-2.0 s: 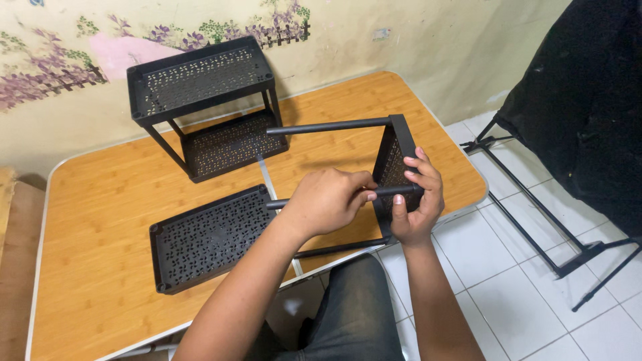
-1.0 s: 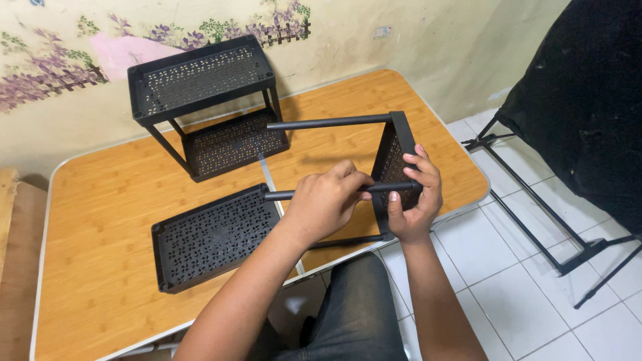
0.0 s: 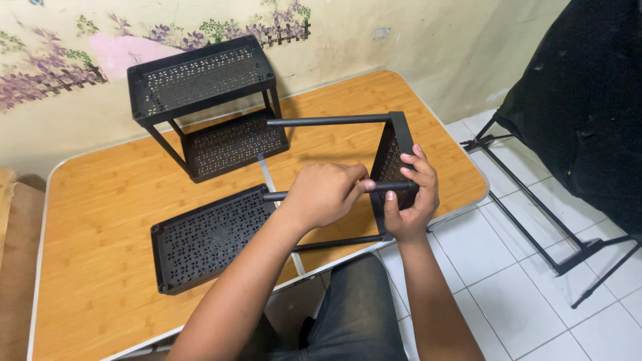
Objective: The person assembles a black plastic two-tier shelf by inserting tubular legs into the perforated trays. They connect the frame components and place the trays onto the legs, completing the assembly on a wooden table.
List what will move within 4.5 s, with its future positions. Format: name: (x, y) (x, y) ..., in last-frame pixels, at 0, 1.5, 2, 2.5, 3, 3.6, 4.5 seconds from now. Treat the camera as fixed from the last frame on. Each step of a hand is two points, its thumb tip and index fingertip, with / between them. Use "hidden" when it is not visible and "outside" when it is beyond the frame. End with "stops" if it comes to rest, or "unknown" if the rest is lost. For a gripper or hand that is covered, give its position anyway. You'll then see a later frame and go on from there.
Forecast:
black perforated tray with legs: (392, 168) (390, 169) (390, 168) (393, 168) (393, 158) (408, 167) (408, 167)
black tubular leg: (337, 191) (336, 191) (332, 188) (327, 186) (291, 179) (220, 223) (233, 253)
left hand: (371, 186)/(358, 184) (352, 194)/(356, 183) (347, 194)/(342, 182) (345, 195)/(340, 180) (256, 185)/(247, 170) (183, 240)/(178, 232) (198, 260)/(201, 256)
right hand: (387, 187)/(406, 169) (383, 188)/(404, 171) (393, 185)/(406, 171) (380, 187)/(392, 174) (364, 176)/(370, 174) (258, 215)/(260, 205) (263, 234)/(261, 232)

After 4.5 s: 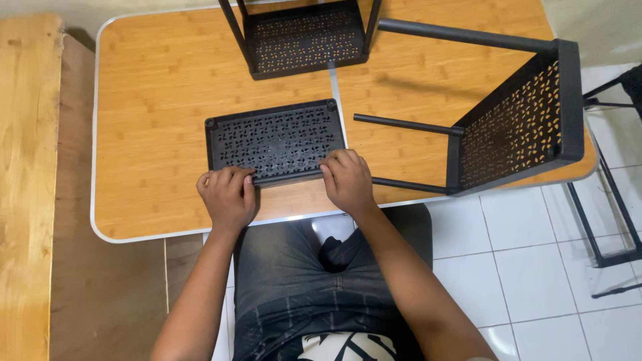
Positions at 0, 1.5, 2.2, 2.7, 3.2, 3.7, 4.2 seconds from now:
black perforated tray with legs: (514, 125) (514, 125) (514, 125) (518, 150) (500, 170) (488, 172) (477, 176)
black tubular leg: (465, 36) (465, 36) (465, 36) (489, 69) (480, 102) (475, 112) (443, 119)
left hand: (248, 177)/(252, 173) (264, 180)/(247, 171) (406, 175)/(407, 173) (496, 92)/(518, 59) (493, 115)/(516, 98) (482, 124)/(512, 108) (470, 145)/(495, 118)
right hand: (323, 167)/(321, 164) (321, 171)/(322, 160) (595, 88)/outside (590, 126)/(634, 90) (579, 162)/outside (565, 176)/(621, 150) (528, 176)/(555, 143)

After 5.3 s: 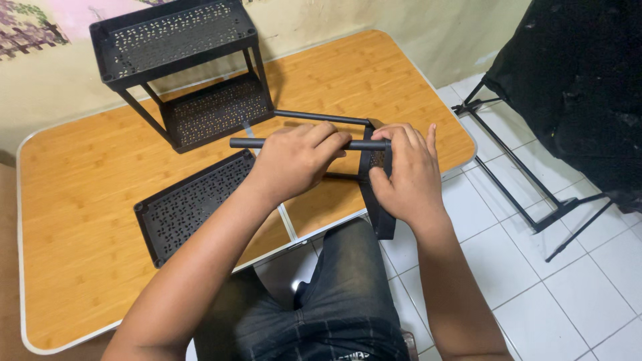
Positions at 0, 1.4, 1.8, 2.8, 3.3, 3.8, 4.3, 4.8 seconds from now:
black tubular leg: (307, 144) (304, 153) (305, 155) (304, 149) (303, 159) (308, 147) stops
left hand: (341, 154)/(344, 138) (352, 162)/(348, 151) (351, 164)/(346, 153) (346, 157)/(353, 141) (353, 167)/(358, 154) (355, 154)/(349, 139) (344, 144)/(349, 132) (347, 140)/(352, 134)
right hand: (378, 167)/(380, 140) (377, 171)/(370, 137) (375, 174)/(373, 137) (376, 165)/(376, 136) (375, 175)/(375, 145) (379, 161)/(379, 135) (376, 148)/(373, 126) (375, 150)/(374, 126)

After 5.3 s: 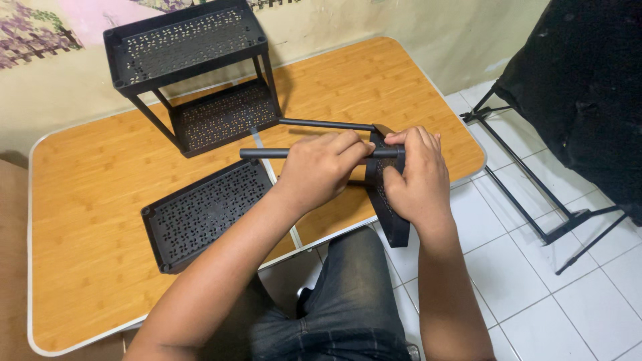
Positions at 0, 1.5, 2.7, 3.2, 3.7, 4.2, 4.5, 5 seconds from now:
black tubular leg: (318, 152) (324, 164) (321, 176) (321, 175) (320, 177) (321, 181) (326, 178) (325, 177)
left hand: (355, 159)/(366, 149) (366, 174)/(374, 158) (367, 188)/(361, 178) (368, 187)/(361, 176) (365, 185)/(365, 178) (364, 201)/(363, 178) (358, 185)/(360, 181) (370, 193)/(363, 180)
right hand: (393, 166)/(393, 143) (396, 179)/(395, 154) (393, 192)/(392, 166) (390, 192)/(392, 165) (390, 195)/(392, 169) (391, 199)/(393, 174) (396, 197)/(398, 174) (397, 197)/(399, 173)

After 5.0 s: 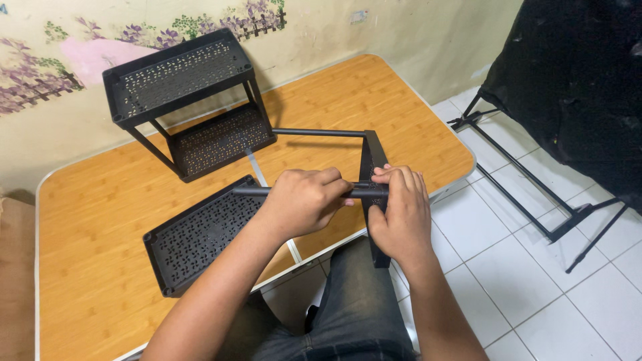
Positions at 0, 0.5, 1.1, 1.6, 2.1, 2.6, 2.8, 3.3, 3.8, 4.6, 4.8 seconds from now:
black tubular leg: (308, 192) (308, 194) (306, 199) (307, 202) (307, 198) (309, 192) (310, 193) (310, 195) (309, 196) (310, 153) (310, 154)
left hand: (351, 203)/(344, 191) (353, 204)/(341, 193) (350, 208)/(338, 199) (350, 207)/(340, 205) (333, 201)/(327, 191) (332, 200)/(329, 188) (334, 202)/(328, 193) (334, 204)/(326, 195) (336, 208)/(333, 194) (330, 167)/(357, 147) (328, 170)/(356, 145)
right hand: (380, 205)/(379, 182) (377, 206)/(376, 184) (377, 211)/(374, 189) (377, 211)/(373, 190) (378, 206)/(374, 182) (371, 201)/(368, 179) (374, 204)/(372, 188) (375, 207)/(373, 192) (379, 212)/(378, 195) (380, 164)/(381, 149) (380, 164)/(382, 150)

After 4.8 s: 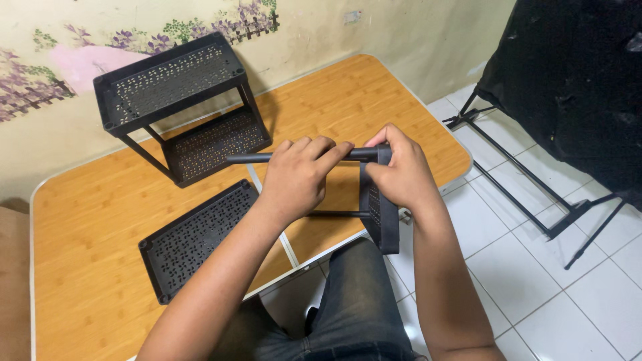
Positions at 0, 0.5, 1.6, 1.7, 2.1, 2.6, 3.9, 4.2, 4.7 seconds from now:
left hand: (320, 172)/(347, 147) (319, 153)/(339, 137) (329, 155)/(334, 144) (328, 156)/(331, 146) (326, 156)/(333, 149) (337, 163)/(333, 153) (334, 157)/(328, 149) (332, 162)/(328, 154) (337, 168)/(328, 157)
right hand: (373, 165)/(374, 150) (361, 150)/(358, 136) (362, 150)/(361, 137) (361, 151)/(359, 137) (361, 154)/(360, 141) (364, 155)/(363, 141) (365, 158)/(365, 147) stops

